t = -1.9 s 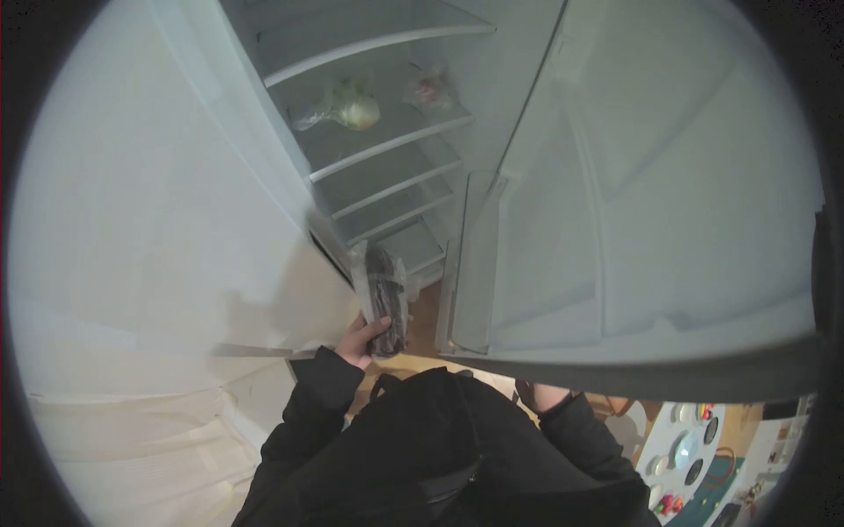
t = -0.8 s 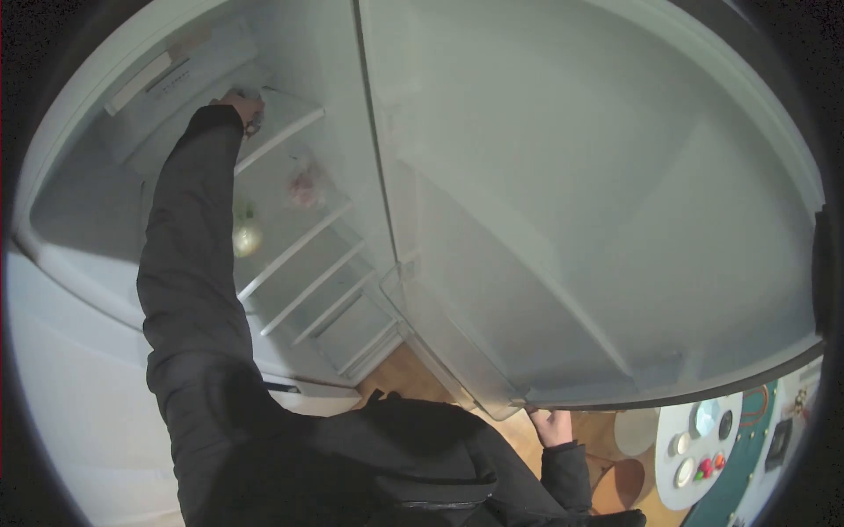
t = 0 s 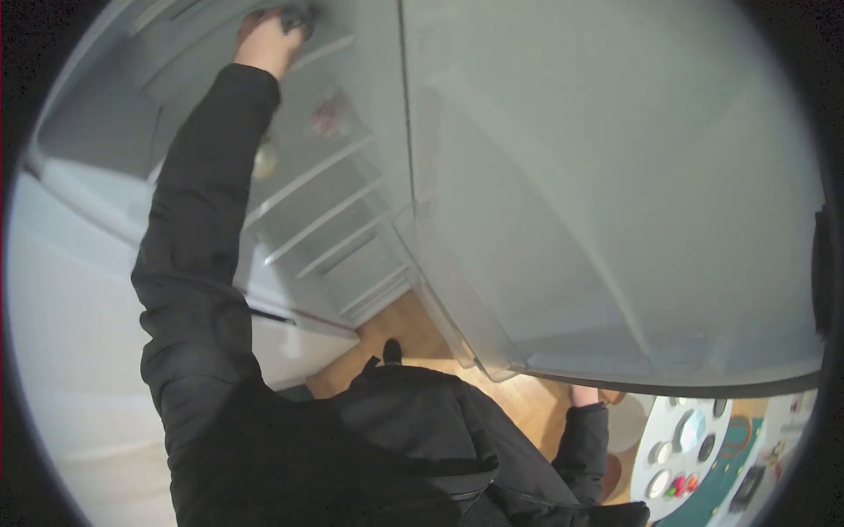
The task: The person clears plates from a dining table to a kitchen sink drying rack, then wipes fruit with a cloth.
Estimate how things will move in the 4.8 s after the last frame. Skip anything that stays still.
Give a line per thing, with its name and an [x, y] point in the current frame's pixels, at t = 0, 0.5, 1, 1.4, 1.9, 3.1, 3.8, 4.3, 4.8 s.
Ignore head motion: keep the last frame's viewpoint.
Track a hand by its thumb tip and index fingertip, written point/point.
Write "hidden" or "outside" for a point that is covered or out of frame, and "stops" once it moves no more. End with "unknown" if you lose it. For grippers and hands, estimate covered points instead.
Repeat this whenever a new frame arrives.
white refrigerator door: [574, 204] [593, 178] [578, 165] [536, 136] [406, 119] [325, 160] stops
left hand: [295, 31]/[275, 21] [471, 355]/[483, 333] [451, 398]/[462, 355] [377, 372]/[355, 316] [317, 340]/[288, 303] [429, 307]/[430, 292] [596, 227]/[590, 222] [580, 140]/[570, 140] [555, 113]/[545, 116]
right hand: [559, 361]/[560, 341] [623, 295]/[622, 299] [537, 317]/[526, 309] [415, 339]/[417, 317] [379, 313]/[356, 306] [517, 313]/[513, 301] [573, 296]/[569, 291] [585, 214]/[580, 213] [584, 160]/[579, 163]

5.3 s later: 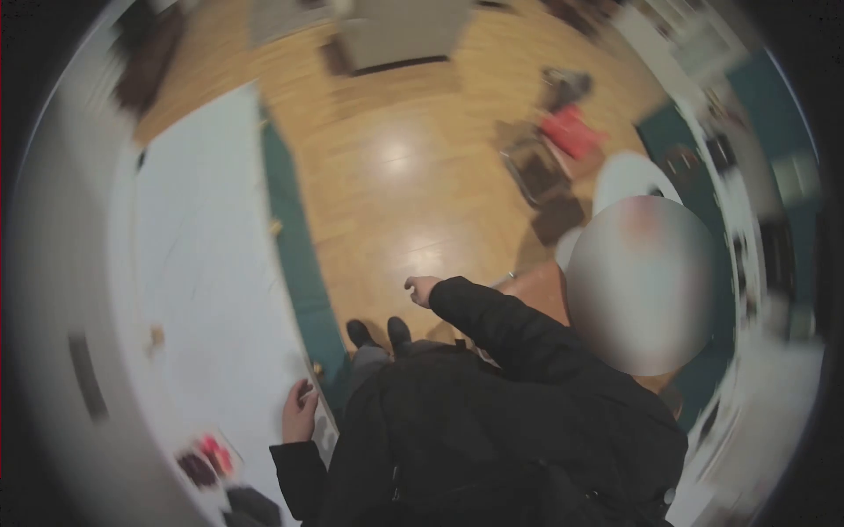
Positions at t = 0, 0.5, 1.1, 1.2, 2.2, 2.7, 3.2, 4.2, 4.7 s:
left hand: [317, 388]/[308, 374] [380, 176]/[380, 172] [382, 157]/[382, 158] [386, 152]/[387, 152] [467, 19]/[467, 22] [570, 62]/[567, 67] [588, 42]/[586, 43] [660, 124]/[658, 125] [690, 185]/[690, 184]
right hand: [413, 296]/[407, 289] [514, 293]/[512, 291] [534, 233]/[530, 229] [558, 205]/[538, 209] [549, 71]/[547, 71] [596, 94]/[596, 93] [600, 104]/[601, 105] [631, 158]/[627, 159] [651, 165]/[648, 163]

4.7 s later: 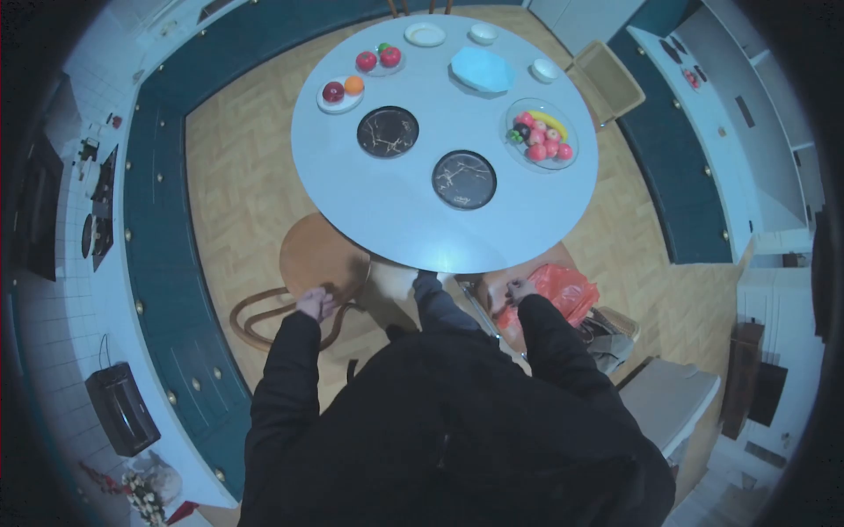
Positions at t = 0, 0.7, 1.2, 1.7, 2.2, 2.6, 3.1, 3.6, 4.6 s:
smaller black plate with gold veins: [464, 179] [466, 192] [469, 188] [471, 203] [477, 238] [439, 271] [296, 353] [228, 388] [190, 239]
larger black plate with gold veins: [388, 132] [388, 132] [393, 138] [384, 159] [383, 242] [345, 313] [253, 465] [204, 478] [111, 274]
left hand: [324, 297]/[323, 299] [365, 173]/[366, 175] [380, 152]/[373, 152] [365, 172]/[365, 164] [366, 275]/[353, 256] [338, 362]/[326, 334] [270, 492]/[257, 475] [218, 497]/[213, 485] [112, 298]/[105, 283]
right hand: [506, 284]/[505, 291] [488, 209]/[491, 208] [487, 207]/[493, 209] [484, 229]/[490, 218] [499, 267]/[493, 252] [470, 300]/[464, 278] [324, 386]/[315, 362] [241, 407]/[237, 388] [184, 267]/[192, 258]

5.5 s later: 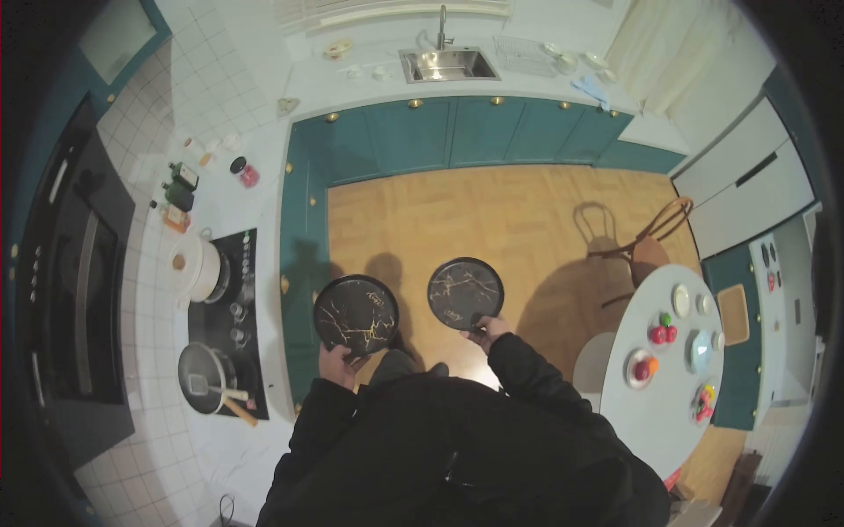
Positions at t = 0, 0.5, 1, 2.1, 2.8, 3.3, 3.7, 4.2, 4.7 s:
smaller black plate with gold veins: [466, 294] [481, 191] [476, 130] [477, 80] [467, 69] [492, 48] [514, 40] [507, 39] [497, 32]
larger black plate with gold veins: [356, 315] [373, 121] [408, 70] [400, 38] [391, 50] [397, 47] [403, 43] stops
left hand: [349, 351]/[337, 330] [362, 164]/[365, 156] [394, 99]/[386, 98] [400, 58]/[393, 59] [398, 70]/[396, 74] [393, 65]/[394, 68] [408, 61]/[407, 68] [428, 62]/[425, 72] [428, 57]/[425, 67]
right hand: [480, 325]/[484, 308] [483, 211]/[486, 204] [484, 133]/[486, 132] [480, 73]/[484, 76] [471, 60]/[474, 65] [495, 44]/[497, 47] [523, 37]/[525, 38] [515, 35]/[517, 36] [495, 29]/[501, 29]

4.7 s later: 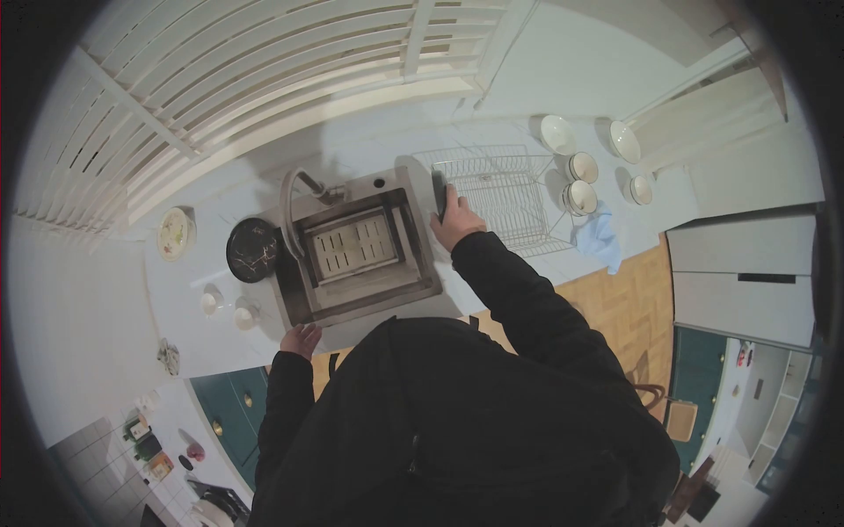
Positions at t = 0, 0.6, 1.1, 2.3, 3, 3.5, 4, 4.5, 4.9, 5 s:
larger black plate with gold veins: [253, 250] [253, 250] [255, 251] [380, 281] [494, 201] [472, 203] [460, 204] stops
left hand: [300, 326]/[303, 326] [289, 303]/[288, 295] [275, 273]/[263, 273] [349, 301]/[347, 286] [364, 313]/[368, 307] [352, 318]/[358, 313] stops
right hand: [434, 215]/[450, 192] [431, 216]/[457, 186] [473, 278]/[477, 258] [413, 278]/[418, 270] [515, 198]/[522, 194] [492, 203]/[495, 195] [458, 197]/[469, 177] [452, 201]/[458, 175] stops

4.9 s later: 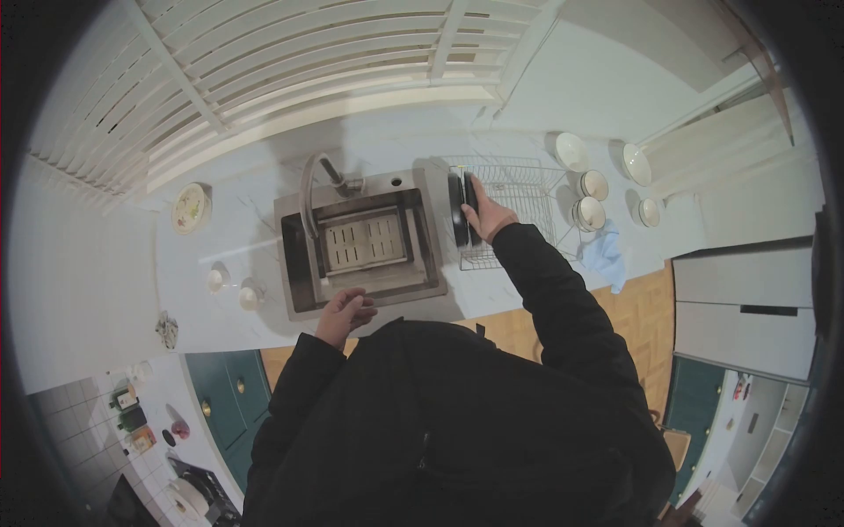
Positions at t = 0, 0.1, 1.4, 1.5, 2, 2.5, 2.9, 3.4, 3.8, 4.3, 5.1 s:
small white cup: [249, 296] [249, 296] [249, 296] [249, 296] [251, 305] [286, 301] [286, 291] [345, 270] [364, 260] [507, 198] [546, 191]
small white cup: [216, 279] [216, 279] [216, 279] [216, 279] [216, 279] [216, 279] [216, 279] [216, 279] [224, 284] [272, 292] [491, 272]
left hand: [358, 297]/[364, 296] [359, 296]/[365, 294] [269, 324]/[271, 323] [260, 321]/[264, 320] [251, 314]/[252, 315] [279, 308]/[278, 296] [278, 296]/[280, 289] [228, 295]/[221, 287] [222, 288]/[225, 293] [268, 298]/[269, 305] [470, 283]/[462, 285]
right hand: [465, 204]/[474, 178] [464, 204]/[473, 179] [465, 202]/[478, 185] [461, 210]/[475, 195] [440, 217]/[450, 201] [283, 311]/[295, 305] [286, 295]/[296, 308] [352, 293]/[356, 288] [369, 271]/[368, 280] [499, 213]/[492, 222] [552, 202]/[546, 208]

